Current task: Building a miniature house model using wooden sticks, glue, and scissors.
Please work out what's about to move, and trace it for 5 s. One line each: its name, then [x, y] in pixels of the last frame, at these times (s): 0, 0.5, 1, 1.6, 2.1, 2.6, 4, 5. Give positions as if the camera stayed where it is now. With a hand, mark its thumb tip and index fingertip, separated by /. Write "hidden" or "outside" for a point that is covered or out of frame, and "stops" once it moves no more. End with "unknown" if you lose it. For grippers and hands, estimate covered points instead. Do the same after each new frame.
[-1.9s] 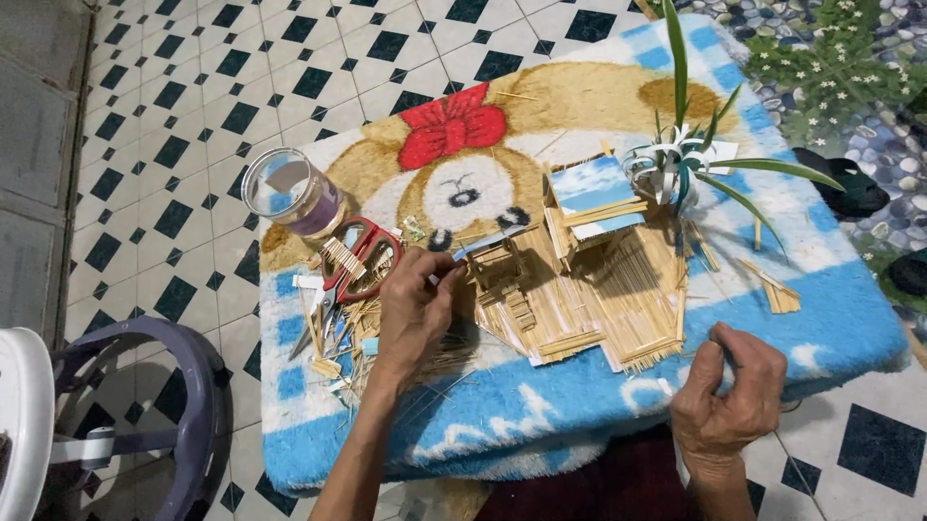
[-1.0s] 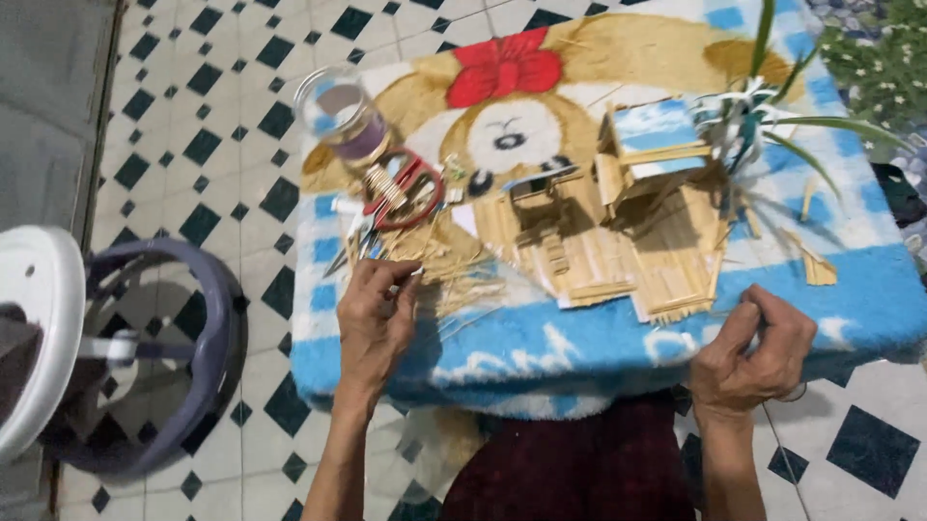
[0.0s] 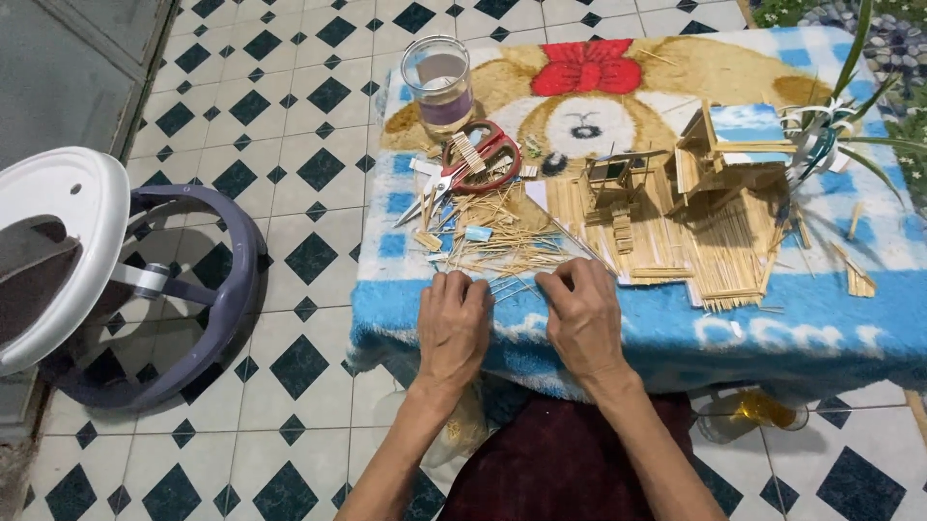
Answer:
small bunch of thin wooden sticks: [500, 284] [491, 282] [543, 299] [596, 342] [613, 337] [655, 293] [709, 296] [647, 246]
left hand: [489, 293]/[486, 294] [477, 284]/[476, 285] [519, 294]/[522, 297] [570, 326]/[585, 334] [585, 355]/[583, 349] [582, 302]/[582, 300] [568, 177]/[570, 170] [622, 273]/[629, 266]
right hand: [551, 283]/[539, 284] [562, 302]/[555, 295] [577, 315]/[570, 304] [599, 313]/[601, 319] [625, 318]/[622, 328] [671, 292]/[666, 290] [727, 298]/[723, 294] [661, 258]/[661, 254]

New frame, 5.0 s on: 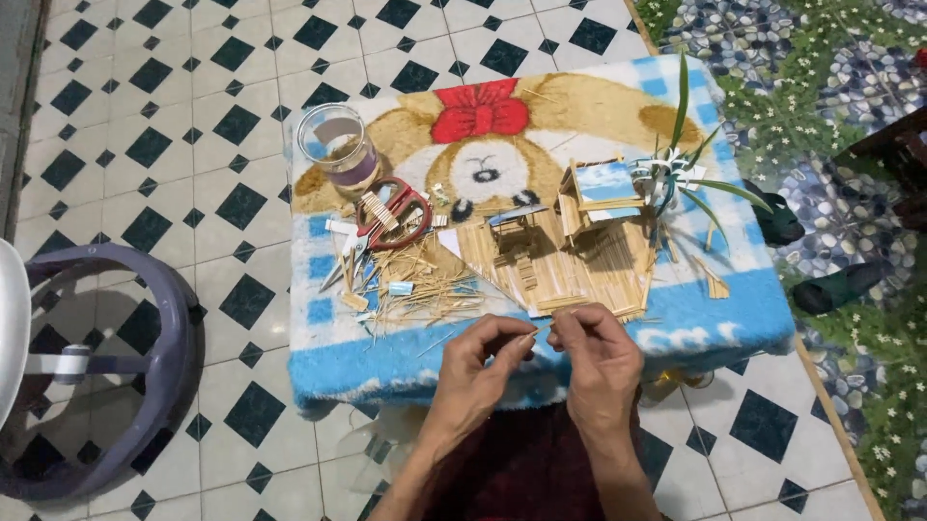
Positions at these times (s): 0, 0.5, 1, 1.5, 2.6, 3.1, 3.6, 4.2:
small bunch of thin wooden sticks: [543, 329] [537, 322] [612, 344] [604, 352] [564, 341] [528, 309] hidden hidden
left hand: [529, 342]/[536, 333] [497, 340]/[499, 336] [447, 254]/[449, 250] [477, 237]/[480, 231] [511, 329]/[514, 312] [503, 326]/[520, 314] [463, 258]/[465, 229] [459, 269]/[475, 227]
right hand: [561, 322]/[562, 317] [559, 318]/[554, 310] [634, 345]/[627, 338] [631, 349]/[620, 343] [579, 345]/[580, 330] [542, 321]/[542, 312] [588, 262]/[590, 267] [585, 268]/[579, 271]

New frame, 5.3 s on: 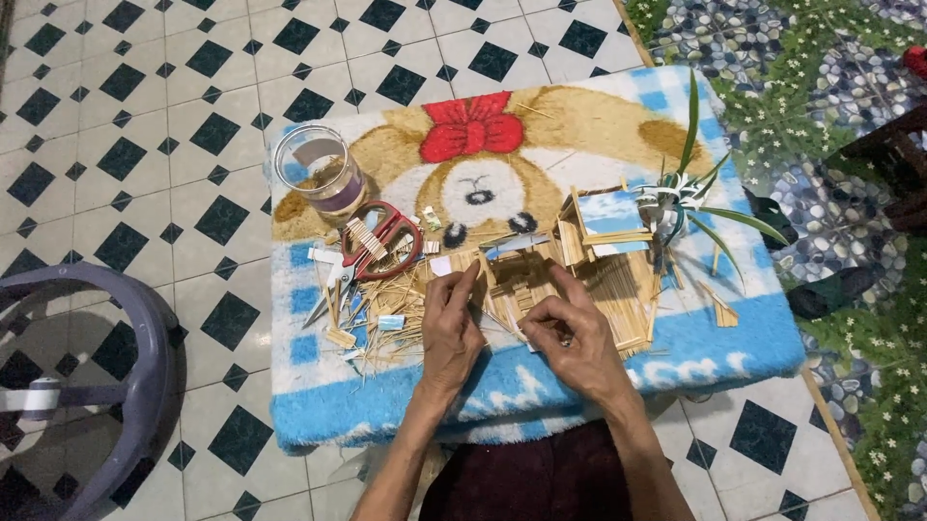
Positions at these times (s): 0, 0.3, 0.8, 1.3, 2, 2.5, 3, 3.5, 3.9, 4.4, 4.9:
left hand: [461, 296]/[483, 263] [460, 293]/[486, 265] [464, 291]/[489, 265] [461, 301]/[483, 262] [466, 299]/[489, 261] [470, 301]/[492, 264] [479, 287]/[478, 264] [487, 281]/[487, 266] stops
right hand: [525, 328]/[524, 326] [525, 328]/[525, 330] [523, 320]/[523, 321] [525, 315]/[524, 320] [522, 310]/[523, 314] [521, 313]/[521, 313] [564, 331]/[562, 323] [585, 294]/[583, 291] [559, 279]/[556, 277] stops

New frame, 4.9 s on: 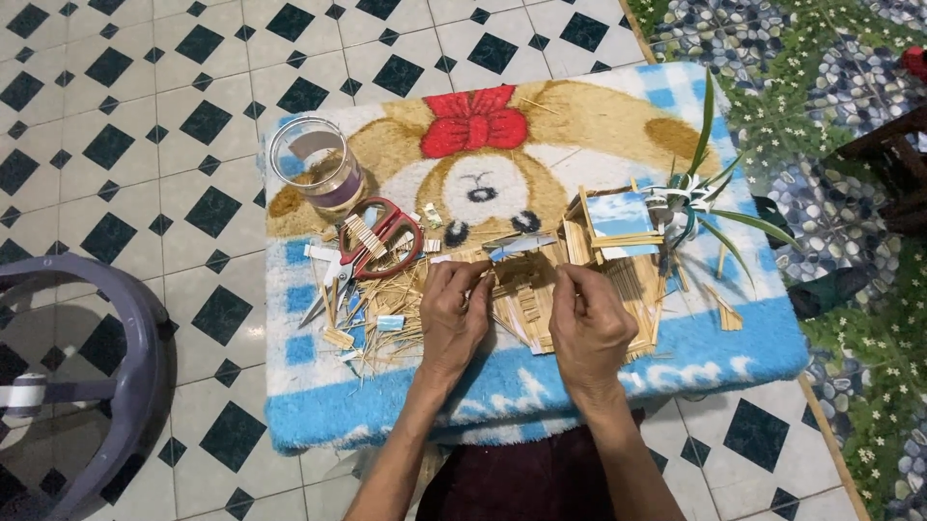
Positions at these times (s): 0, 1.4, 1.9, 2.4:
left hand: [491, 275]/[493, 265] [492, 272]/[498, 268] [480, 280]/[498, 268] [479, 314]/[486, 288]
right hand: [566, 271]/[563, 272] [554, 268]/[550, 267] [562, 272]/[559, 272] [571, 349]/[577, 339]

